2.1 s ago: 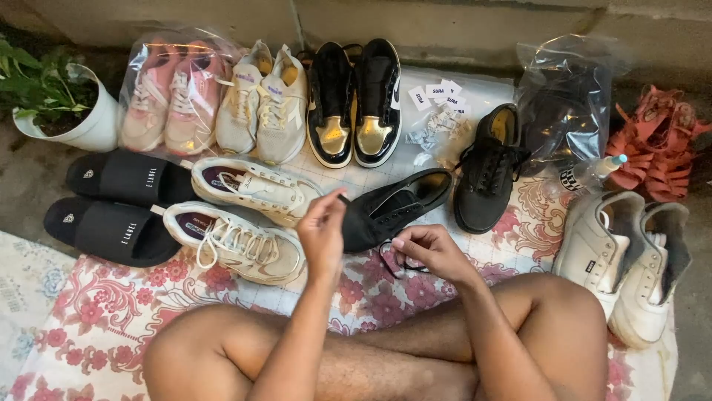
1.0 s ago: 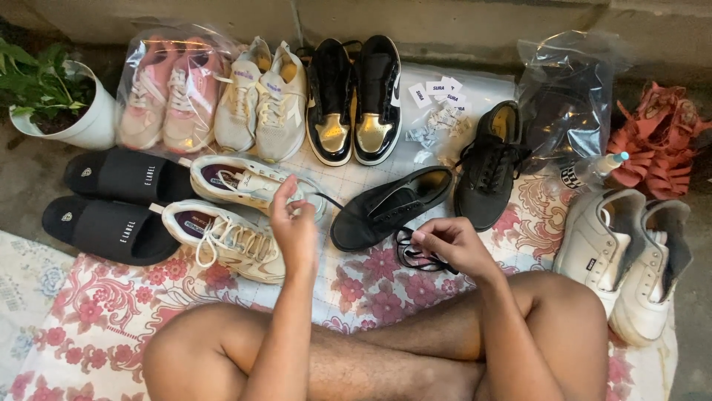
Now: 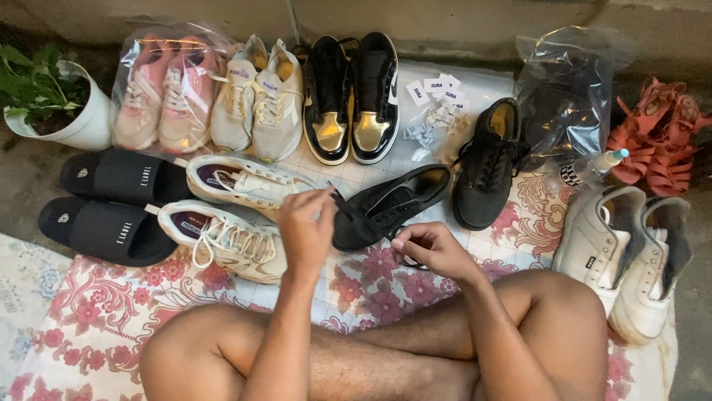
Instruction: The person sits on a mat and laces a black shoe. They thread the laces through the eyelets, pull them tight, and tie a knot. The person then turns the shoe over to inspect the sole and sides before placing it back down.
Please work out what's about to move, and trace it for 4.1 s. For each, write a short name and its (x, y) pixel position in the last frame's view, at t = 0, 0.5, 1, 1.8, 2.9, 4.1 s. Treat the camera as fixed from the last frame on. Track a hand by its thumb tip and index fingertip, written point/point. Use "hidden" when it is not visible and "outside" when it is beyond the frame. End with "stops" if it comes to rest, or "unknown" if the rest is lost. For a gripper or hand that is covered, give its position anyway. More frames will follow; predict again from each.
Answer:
black shoelace: (392, 237) (380, 247) (377, 240) (362, 238) (362, 235) (333, 226)
left hand: (328, 197)/(335, 188) (371, 240)/(370, 276) (370, 228)/(378, 236) (367, 217)/(370, 248) (334, 209)/(341, 199) (308, 195)/(320, 199)
right hand: (397, 245)/(396, 255) (387, 252)/(384, 260) (384, 252)/(380, 259) (386, 248)/(381, 254) (382, 252)/(377, 258) (384, 257)/(380, 263)

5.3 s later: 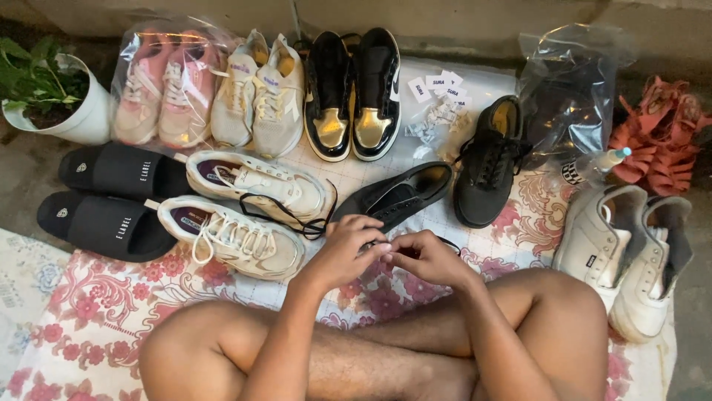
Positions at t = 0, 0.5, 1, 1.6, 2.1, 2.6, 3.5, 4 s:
black shoelace: (309, 224) (302, 223) (302, 211) (301, 208) (305, 202) (295, 206) stops
left hand: (386, 246)/(383, 245) (367, 210)/(370, 224) (255, 174)/(278, 167) (372, 223)/(366, 228) (284, 179)/(288, 183) (234, 181)/(233, 187) (349, 223)/(349, 227) (362, 237)/(361, 238)
right hand: (389, 258)/(387, 265) (389, 244)/(383, 248) (387, 243)/(382, 247) (385, 237)/(380, 243) (383, 241)/(377, 247) (390, 247)/(386, 253) (381, 240)/(378, 244) (379, 242)/(378, 246)

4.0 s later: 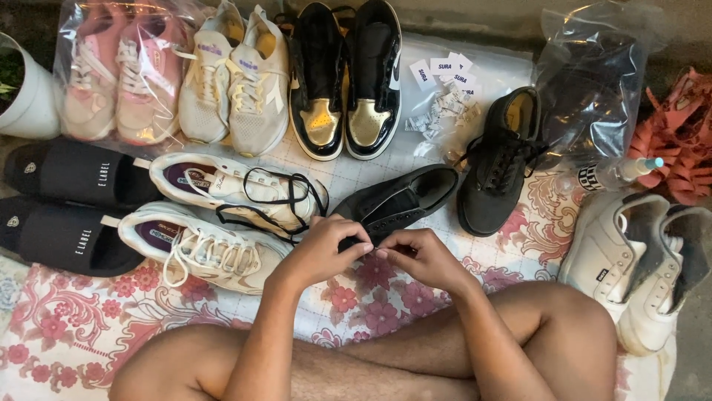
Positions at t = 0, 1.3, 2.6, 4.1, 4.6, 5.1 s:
left hand: (365, 249)/(363, 249) (363, 236)/(362, 237) (367, 241)/(373, 229) (363, 240)/(377, 220) stops
right hand: (383, 254)/(381, 258) (380, 246)/(378, 222) (381, 244)/(379, 231) (380, 242)/(378, 228) (381, 247)/(383, 220) (386, 253)/(382, 227)

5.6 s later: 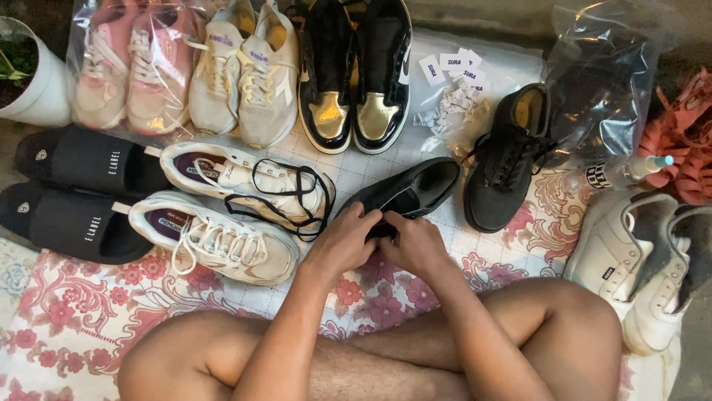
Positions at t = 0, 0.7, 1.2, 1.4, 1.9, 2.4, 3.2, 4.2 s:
black shoelace: (288, 200) (288, 200) (287, 199) (287, 197) (287, 200) (287, 203) (303, 217) (297, 221)
left hand: (370, 240)/(379, 218) (367, 225)/(376, 219) (364, 221)/(371, 225) (364, 221)/(369, 223) (363, 217)/(364, 215) (363, 213)/(362, 215) (361, 214)/(358, 215) (365, 215)/(365, 215)
right hand: (391, 242)/(386, 223) (389, 243)/(386, 225) (390, 241)/(389, 228) (391, 239)/(389, 227) (374, 248)/(378, 217) (377, 269)/(383, 255) (433, 282)/(453, 293) (399, 227)/(399, 219)

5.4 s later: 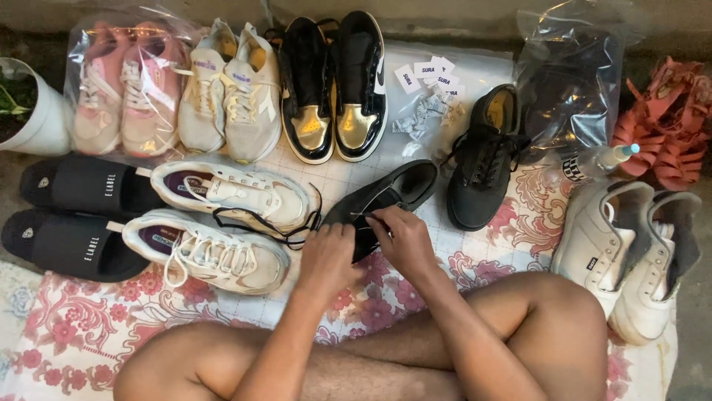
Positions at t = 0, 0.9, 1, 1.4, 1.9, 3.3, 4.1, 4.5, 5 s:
black canvas sneaker: (379, 208) (373, 212) (371, 212) (371, 211) (374, 208) (371, 212) (372, 213) (377, 217) (392, 225)
black shoelace: (291, 228) (277, 225) (274, 225) (275, 230) (274, 224) (269, 224) (276, 224) stops
left hand: (357, 265)/(348, 237) (316, 230)/(323, 242) (302, 226)/(312, 229) (221, 211)/(214, 210) (357, 247)/(347, 238) (344, 208)/(346, 210) (349, 227)/(345, 227) (349, 253)/(348, 252) (357, 254)/(360, 253)
right hand: (371, 218)/(371, 215) (386, 197)/(390, 207) (386, 198)/(390, 205) (388, 199)/(391, 206) (384, 214)/(396, 196) (382, 217)/(378, 211) (381, 235)/(384, 221) (394, 238)/(396, 235) (382, 232)/(374, 224)

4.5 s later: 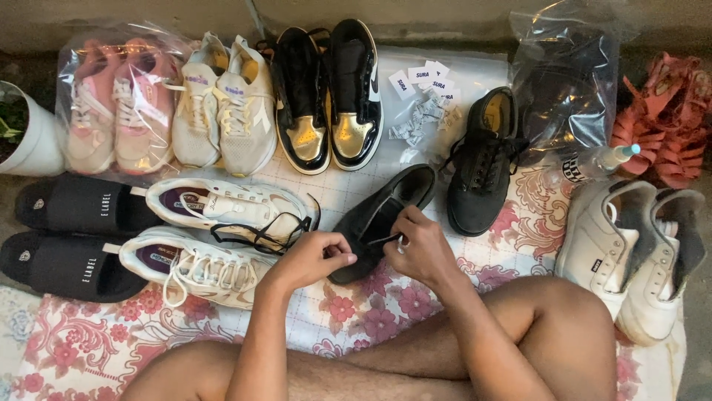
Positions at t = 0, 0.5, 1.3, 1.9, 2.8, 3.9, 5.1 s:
black canvas sneaker: (377, 223) (393, 232) stops
black shoelace: (280, 234) (278, 233) (304, 234) (300, 237) (325, 253) (406, 262) (361, 265)
left hand: (349, 261)/(348, 260) (358, 263)/(361, 262) (355, 241)/(352, 251) (373, 254)/(371, 262) (201, 259)/(212, 273) (365, 257)/(361, 265) (64, 292)/(88, 305)
right hand: (395, 244)/(397, 241) (382, 240)/(374, 232) (438, 269)/(432, 272) (396, 261)/(392, 262) (472, 253)/(477, 253) (422, 259)/(428, 271) (517, 254)/(538, 262)

